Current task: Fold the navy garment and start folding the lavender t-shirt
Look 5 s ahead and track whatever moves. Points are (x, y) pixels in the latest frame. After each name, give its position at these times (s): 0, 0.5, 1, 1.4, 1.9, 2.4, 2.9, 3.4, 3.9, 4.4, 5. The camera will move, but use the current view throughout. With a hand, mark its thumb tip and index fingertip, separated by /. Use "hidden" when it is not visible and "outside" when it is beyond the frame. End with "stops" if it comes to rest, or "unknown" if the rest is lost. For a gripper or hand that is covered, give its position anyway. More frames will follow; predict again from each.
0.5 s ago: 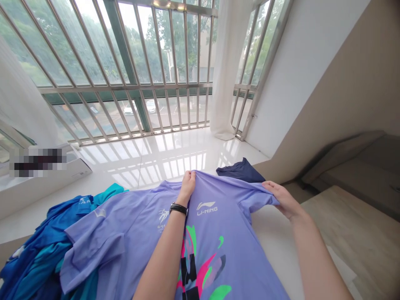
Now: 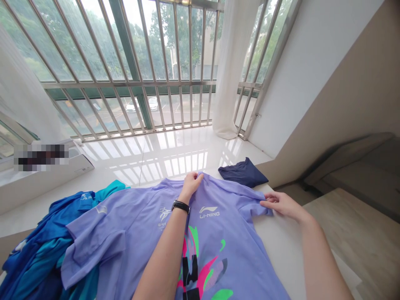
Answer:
lavender printed t-shirt: (192, 265) (192, 265) (191, 265) (192, 264) (191, 264) (191, 266) (195, 256) (191, 286) (196, 269) (195, 268) (193, 272)
left hand: (203, 175)/(200, 181) (202, 169)/(201, 175) (205, 170)/(198, 176) (201, 165)/(202, 174) (206, 176)/(202, 169) (207, 180)/(206, 179) (163, 192)/(162, 186) (70, 252)/(68, 261) (92, 231)/(91, 234) (58, 235)/(62, 236) (53, 232)/(57, 245)
right hand: (258, 201)/(260, 200) (272, 177)/(269, 182) (254, 200)/(250, 196) (269, 179)/(264, 179) (255, 192)/(253, 190) (262, 193)/(262, 196) (265, 190)/(268, 190) (191, 169)/(192, 171) (166, 186)/(169, 186) (168, 189)/(170, 189) (169, 180)/(171, 181)

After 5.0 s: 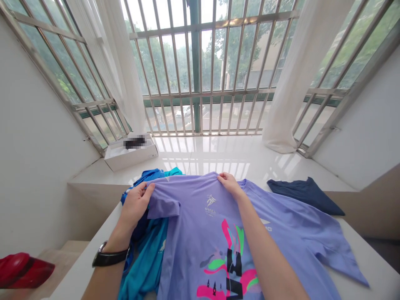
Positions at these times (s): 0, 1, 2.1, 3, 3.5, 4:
left hand: (156, 185)/(154, 194) (163, 191)/(159, 193) (159, 177)/(156, 167) (190, 200)/(189, 184) stops
right hand: (217, 177)/(218, 179) (214, 177)/(214, 179) (239, 171)/(238, 170) (299, 217)/(307, 207) (319, 221)/(327, 217) (324, 221)/(333, 221)

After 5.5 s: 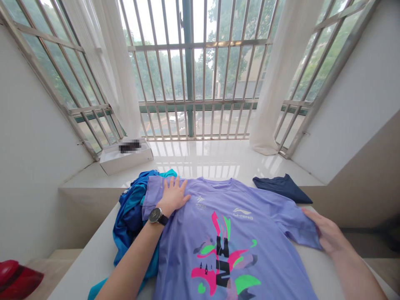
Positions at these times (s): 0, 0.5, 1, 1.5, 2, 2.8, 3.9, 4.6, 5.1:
lavender printed t-shirt: (223, 253) (221, 253) (220, 250) (221, 249) (223, 251) (224, 247) (227, 241) (225, 251) (225, 253)
left hand: (190, 195)/(187, 181) (242, 194)/(237, 191) (240, 181)/(235, 179) (240, 179)/(239, 177) (216, 203)/(218, 200) (212, 218)/(214, 211) (257, 235)/(256, 231) (232, 229)/(233, 222) (147, 225)/(143, 212)
right hand: (302, 211)/(301, 210) (302, 209)/(312, 206) (296, 212)/(300, 209) (304, 210)/(307, 204) (279, 213)/(278, 211) (297, 216)/(301, 221) (264, 191)/(261, 190) (260, 189)/(259, 190) (220, 177)/(219, 179)

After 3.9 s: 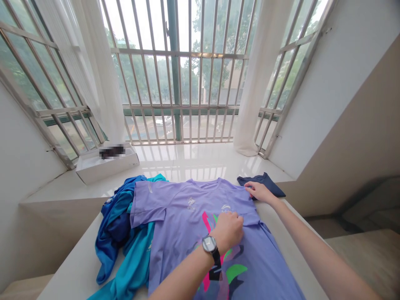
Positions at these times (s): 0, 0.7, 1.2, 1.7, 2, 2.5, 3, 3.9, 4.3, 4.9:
lavender printed t-shirt: (216, 239) (214, 250) stops
left hand: (241, 230)/(240, 226) (219, 226)/(220, 219) (135, 232)/(130, 220) (168, 213)/(153, 200) (197, 226)/(199, 209) (176, 182)/(178, 179) (178, 182)/(177, 182) (179, 194)/(178, 190) (186, 200)/(181, 188) (184, 200)/(182, 188)
right hand: (246, 188)/(244, 188) (243, 187)/(242, 188) (207, 178)/(206, 181) (210, 175)/(210, 178) (197, 184)/(196, 189) (187, 208)/(184, 192) (196, 187)/(195, 192) (194, 191)/(196, 186) (192, 194)/(193, 191) (232, 192)/(231, 189)

